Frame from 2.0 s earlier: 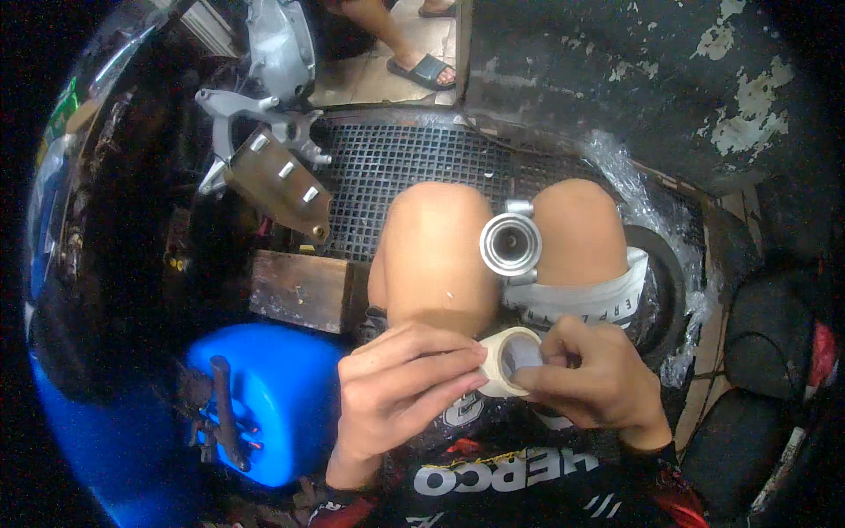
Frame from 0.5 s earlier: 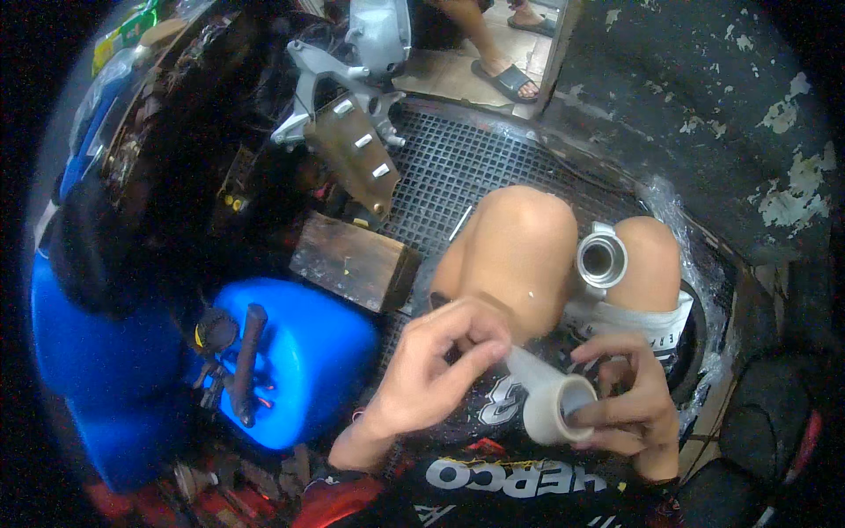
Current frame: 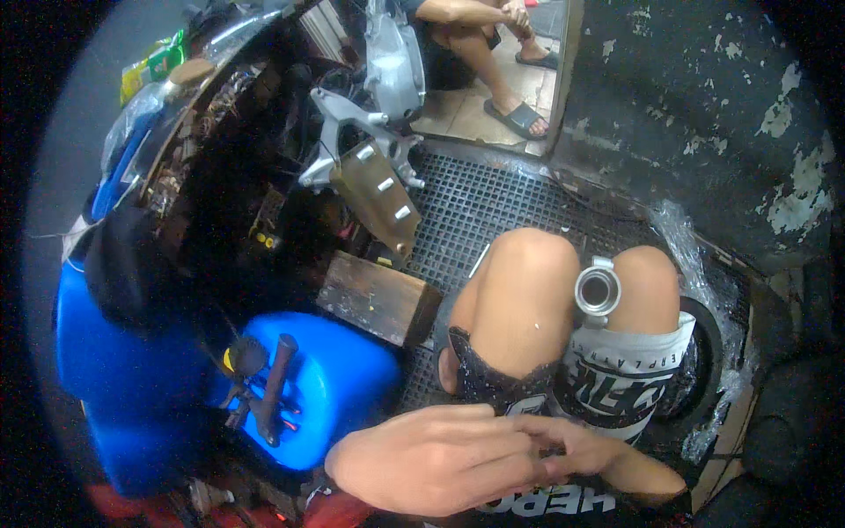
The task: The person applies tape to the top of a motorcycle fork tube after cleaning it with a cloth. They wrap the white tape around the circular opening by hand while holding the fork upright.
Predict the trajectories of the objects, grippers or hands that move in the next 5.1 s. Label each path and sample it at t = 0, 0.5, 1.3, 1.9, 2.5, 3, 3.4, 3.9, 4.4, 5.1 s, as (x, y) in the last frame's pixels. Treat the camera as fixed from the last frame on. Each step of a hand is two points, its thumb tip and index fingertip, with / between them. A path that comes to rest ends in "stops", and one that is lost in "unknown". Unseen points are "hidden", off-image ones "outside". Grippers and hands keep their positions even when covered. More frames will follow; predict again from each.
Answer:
roll of white masking tape: (581, 441) (595, 456) (615, 460) (705, 220) (692, 111) (626, 170) (658, 194) (634, 215) (601, 198) (559, 204)
left hand: (516, 485)/(536, 467) (503, 484)/(522, 479) (495, 493)/(481, 527) (493, 421)/(495, 451) (461, 289)/(419, 285) (602, 234)/(595, 201) (626, 256)/(614, 241) (619, 269)/(581, 268) (576, 249)/(547, 242) (536, 264)/(517, 252)
right hand: (539, 470)/(497, 427) (603, 472)/(569, 435) (621, 482)/(604, 458) (714, 262)/(714, 236) (731, 197)/(749, 176) (659, 231)/(693, 196) (670, 237)/(692, 201) (644, 240)/(661, 229) (586, 235)/(621, 213) (560, 237)/(578, 223)

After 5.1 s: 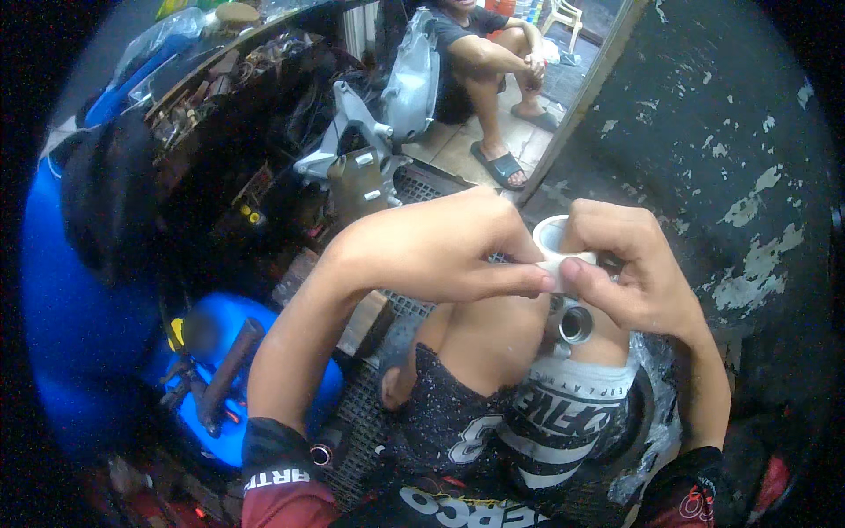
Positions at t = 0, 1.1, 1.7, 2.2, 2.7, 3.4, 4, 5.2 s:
roll of white masking tape: (561, 248) (405, 272) (361, 314) stops
strip of white tape: hidden (357, 233) (349, 280) (551, 421) (539, 439) (562, 368) (574, 361) (565, 344)
left hand: (541, 290)/(518, 280) (409, 294)/(328, 204) (373, 306)/(332, 250) (509, 428)/(538, 403) (513, 485)/(529, 433) (531, 407)/(539, 393) (542, 400)/(554, 380) (536, 364)/(550, 345)
right hand: (565, 272)/(576, 265) (583, 315)/(577, 284) (506, 505)/(484, 486) (537, 476)/(562, 414) (578, 473)/(562, 466) (604, 404)/(588, 372) (614, 367)/(607, 347) (604, 351)/(609, 339)

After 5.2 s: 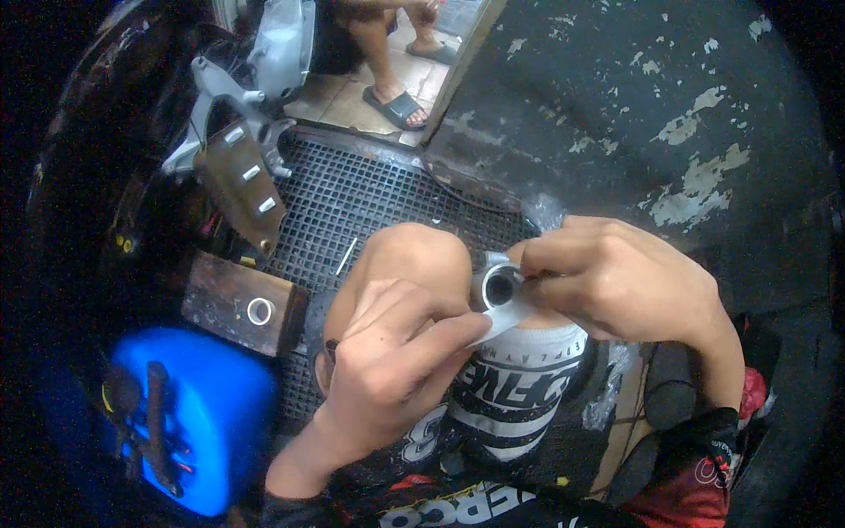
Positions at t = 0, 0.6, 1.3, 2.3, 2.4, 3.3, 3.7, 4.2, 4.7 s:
strip of white tape: (504, 317) (503, 328) (500, 328) (497, 311) (499, 312) (499, 300) (493, 276) (511, 282) (505, 297)
left hand: (471, 347)/(483, 325) (465, 354)/(488, 328) (473, 354)/(486, 331) (454, 301)/(480, 289) (455, 301)/(481, 289) (466, 287)/(483, 279) (475, 281)/(492, 265) (482, 302)/(511, 231) (488, 325)/(510, 236)
right hand: (557, 317)/(560, 299) (563, 313)/(560, 298) (557, 318)/(554, 297) (561, 323)/(550, 313) (560, 325)/(549, 314) (527, 364)/(534, 331) (549, 295)/(521, 267) (547, 315)/(540, 294) (533, 318)/(492, 268)

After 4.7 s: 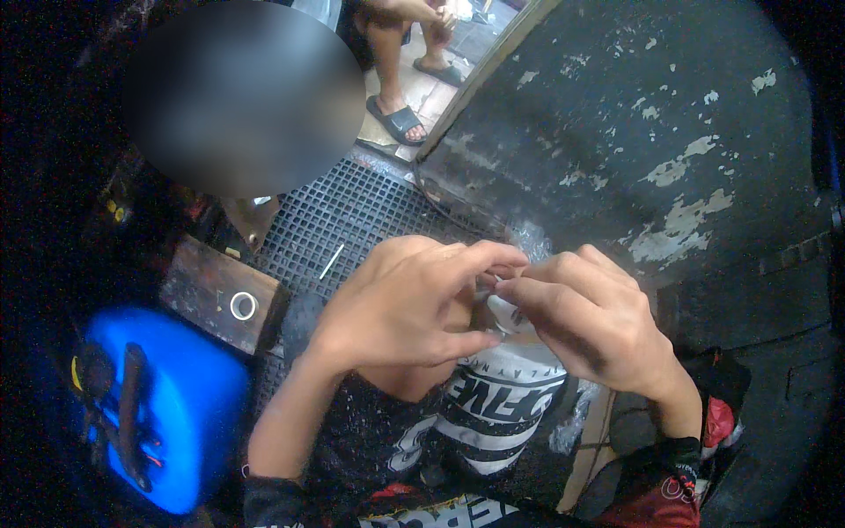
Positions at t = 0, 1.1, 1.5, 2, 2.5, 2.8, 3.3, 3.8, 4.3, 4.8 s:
left hand: (484, 337)/(513, 256) (484, 335)/(505, 276) (486, 333)/(510, 266) (484, 334)/(507, 266) (487, 326)/(511, 259) (486, 325)/(509, 257) (485, 333)/(508, 254) (485, 329)/(508, 214) stops
right hand: (534, 331)/(504, 283) (565, 342)/(530, 315) (570, 339)/(542, 311) (563, 340)/(537, 313) (559, 330)/(535, 305) (558, 332)/(542, 309) (537, 375)/(541, 327) (532, 380)/(545, 337) (526, 373)/(545, 329) (519, 367)/(531, 325)

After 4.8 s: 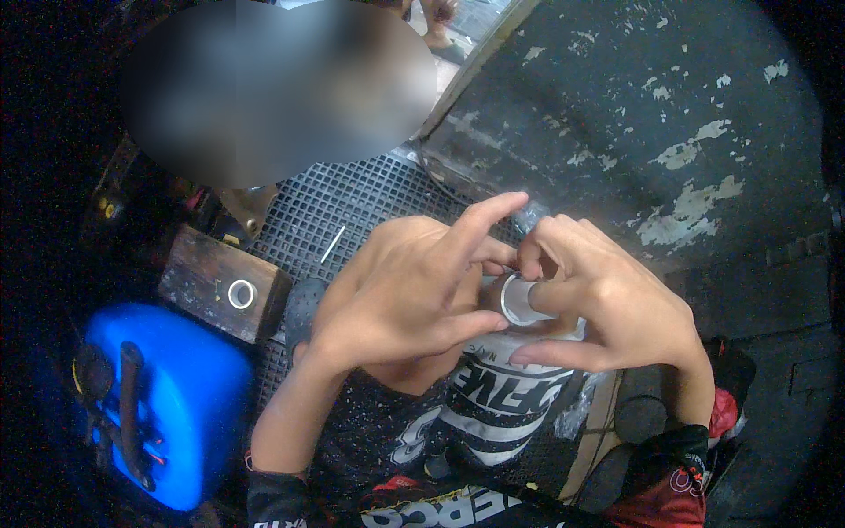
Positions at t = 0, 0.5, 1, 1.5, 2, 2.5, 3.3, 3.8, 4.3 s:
strip of white tape: (520, 301) (523, 298) (524, 295) (512, 292) (537, 257) (516, 331) (541, 308) (546, 296) (564, 293)
silver motorcycle fork tube: (520, 298) (522, 298) (521, 298) (511, 295) (529, 269) (515, 318) (533, 305) (530, 298) (544, 309)
left hand: (492, 319)/(514, 194) (492, 320)/(507, 182) (490, 326)/(490, 168) (492, 327)/(497, 184) (525, 302)/(501, 170) (506, 331)/(487, 203) (498, 326)/(534, 296) (509, 301)/(512, 287) (524, 321)/(521, 299)
right hand: (529, 360)/(541, 314) (531, 355)/(541, 314) (556, 329)/(560, 289) (599, 281)/(598, 242) (490, 308)/(561, 206) (522, 333)/(550, 241) (554, 321)/(569, 297) (562, 314)/(571, 292) (577, 319)/(574, 296)

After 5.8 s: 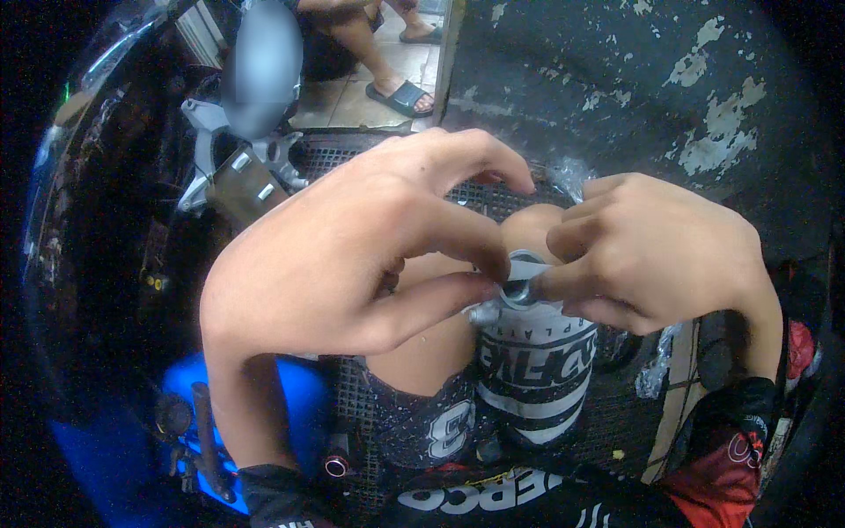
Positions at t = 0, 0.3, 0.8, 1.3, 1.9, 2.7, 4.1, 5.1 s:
strip of white tape: (524, 269) (535, 257) (518, 262) (502, 267) (512, 267) (523, 266) (522, 270) (532, 266)
left hand: (457, 290)/(484, 268) (484, 310)/(500, 285) (493, 318)/(503, 275) (498, 317)/(507, 202) (514, 290)/(515, 164) (498, 254)/(504, 227) (492, 308)/(496, 197) (491, 303)/(498, 208)
right hand: (595, 307)/(561, 289) (608, 294)/(568, 276) (595, 305)/(558, 271) (582, 311)/(544, 268) (540, 311)/(545, 278) (565, 312)/(546, 285) (530, 357)/(521, 286) (548, 309)/(537, 289)

